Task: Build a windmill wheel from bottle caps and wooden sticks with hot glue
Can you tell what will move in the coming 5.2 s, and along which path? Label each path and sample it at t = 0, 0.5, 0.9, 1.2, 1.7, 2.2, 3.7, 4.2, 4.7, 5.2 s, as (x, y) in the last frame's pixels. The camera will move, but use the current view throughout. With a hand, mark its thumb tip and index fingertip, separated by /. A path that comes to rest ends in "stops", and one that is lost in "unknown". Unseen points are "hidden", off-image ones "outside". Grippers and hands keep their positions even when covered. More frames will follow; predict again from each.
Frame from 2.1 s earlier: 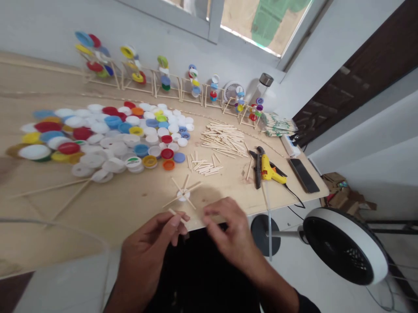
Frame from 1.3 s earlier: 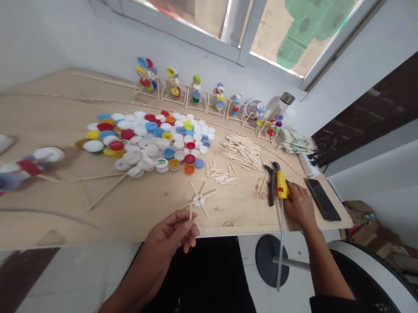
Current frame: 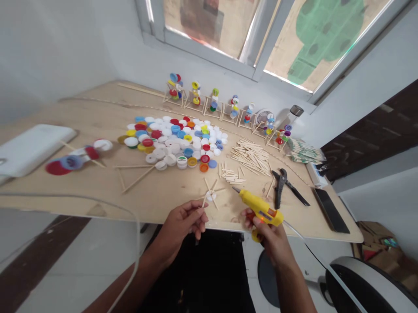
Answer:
yellow hot glue gun: (261, 210) (244, 219) (234, 217) (232, 215) (232, 213) (231, 215) (243, 212) (234, 215) (270, 192) (290, 187)
right hand: (253, 217)/(247, 214) (236, 224)/(235, 230) (228, 224)/(234, 230) (227, 223)/(233, 229) (227, 220)/(234, 228) (228, 221)/(236, 229) (239, 214)/(245, 222) (231, 217)/(237, 223) (264, 198)/(267, 200) (296, 194)/(291, 190)

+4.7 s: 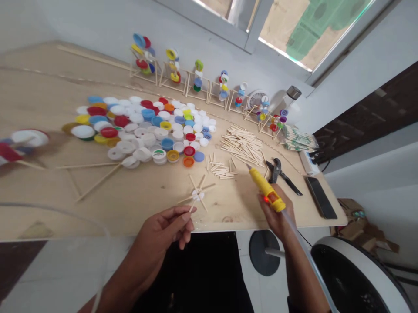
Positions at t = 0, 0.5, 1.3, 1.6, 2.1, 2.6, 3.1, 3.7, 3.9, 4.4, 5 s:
yellow hot glue gun: (266, 190) (285, 179) (282, 182) stops
short wooden stick: (192, 207) (191, 207) (195, 205) (195, 213) (212, 195) (205, 195) stops
left hand: (197, 214)/(194, 216) (197, 215)/(195, 213) (198, 215)/(197, 214) (198, 226)/(195, 227) (181, 210)/(187, 205) (184, 205)/(193, 200) (183, 204)/(193, 201) (182, 205)/(193, 201) (183, 206)/(194, 198) (190, 209)/(201, 195) (192, 209)/(203, 195)
right hand: (259, 196)/(262, 198) (290, 186)/(285, 182) (264, 205)/(259, 200) (192, 223)/(194, 223) (215, 200)/(215, 204) (212, 198)/(209, 201) stops

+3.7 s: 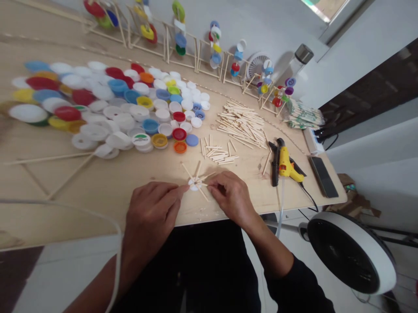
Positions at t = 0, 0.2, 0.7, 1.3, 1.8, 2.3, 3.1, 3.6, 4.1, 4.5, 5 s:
short wooden stick: (204, 183) (204, 184) (204, 183) (204, 184) (208, 183) (214, 185) (208, 176) stops
short wooden stick: hidden hidden hidden hidden hidden hidden hidden hidden (226, 156) (210, 185) (206, 186)
left hand: (179, 197)/(191, 191) (180, 197)/(192, 188) (188, 200)/(199, 184) (191, 199)/(201, 184) (188, 200)/(197, 184) (186, 213)/(193, 210) (176, 193)/(184, 192) (175, 193)/(182, 194) (175, 194)/(180, 198) (178, 200)/(188, 194) (187, 200)/(198, 186)
right hand: (211, 187)/(207, 190) (211, 186)/(207, 190) (211, 186)/(207, 190) (211, 186)/(207, 189) (218, 186)/(214, 184) (232, 192)/(228, 191) (228, 153)/(223, 155) (225, 151)/(221, 154) (230, 156)/(225, 159) (219, 188)/(218, 193) (210, 188)/(209, 193)

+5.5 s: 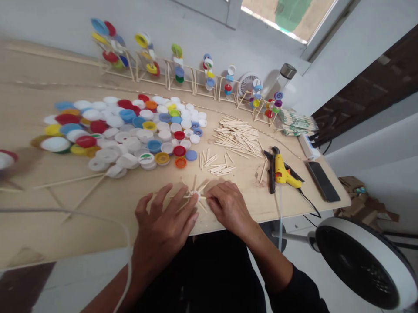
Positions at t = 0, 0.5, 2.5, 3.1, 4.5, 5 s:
yellow hot glue gun: (283, 171) (283, 171) (299, 170) (226, 228) (223, 222) (223, 222)
short wooden stick: (204, 197) (207, 197) (177, 208) (172, 212) stops
left hand: (190, 213)/(199, 199) (179, 213)/(189, 199) (169, 212)/(167, 210) (163, 223)/(163, 213) (163, 221)/(166, 212) (163, 218)/(166, 210)
right hand: (209, 198)/(209, 204) (214, 200)/(212, 202) (291, 178)/(282, 173) (216, 244)/(211, 242) (214, 236)/(215, 239) (213, 233)/(214, 237)

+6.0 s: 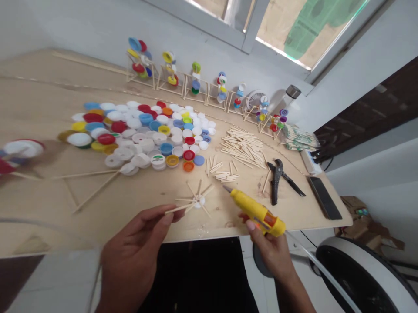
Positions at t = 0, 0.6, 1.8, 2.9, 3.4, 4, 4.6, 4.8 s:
yellow hot glue gun: (257, 213) (289, 179) (287, 184) stops
short wooden stick: (178, 209) (185, 210) (198, 226) (208, 201) stops
left hand: (173, 212)/(171, 211) (186, 213)/(177, 210) (193, 230)/(192, 229) (185, 215)/(192, 208) (184, 216)/(193, 209) (182, 216)/(193, 212) (183, 215)/(194, 210) (184, 217)/(195, 205)
right hand: (246, 222)/(240, 220) (296, 186)/(290, 182) (197, 229)/(198, 222) (214, 204)/(212, 206) stops

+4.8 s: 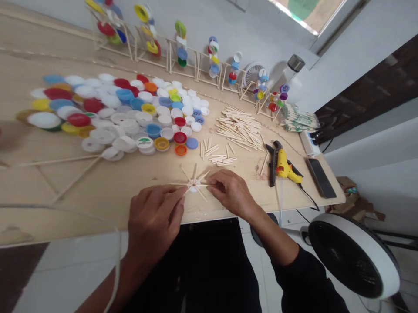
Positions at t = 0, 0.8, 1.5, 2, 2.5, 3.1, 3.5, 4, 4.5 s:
short wooden stick: hidden hidden hidden hidden (215, 149) (207, 192) (191, 199) (177, 195) (176, 189)
left hand: (179, 201)/(190, 189) (191, 202)/(198, 187) (178, 206)/(190, 190) (172, 194)/(180, 191) (173, 196)/(179, 197) (186, 204)/(192, 195) (178, 208)/(181, 205) (164, 205)/(170, 201) (163, 198)/(167, 197)
right hand: (211, 188)/(208, 189) (213, 186)/(209, 188) (234, 171)/(229, 171) (217, 153)/(217, 158) (221, 149)/(217, 153) (218, 188)/(220, 187) (246, 190)/(242, 188) (288, 178)/(286, 165) (288, 176)/(288, 167)

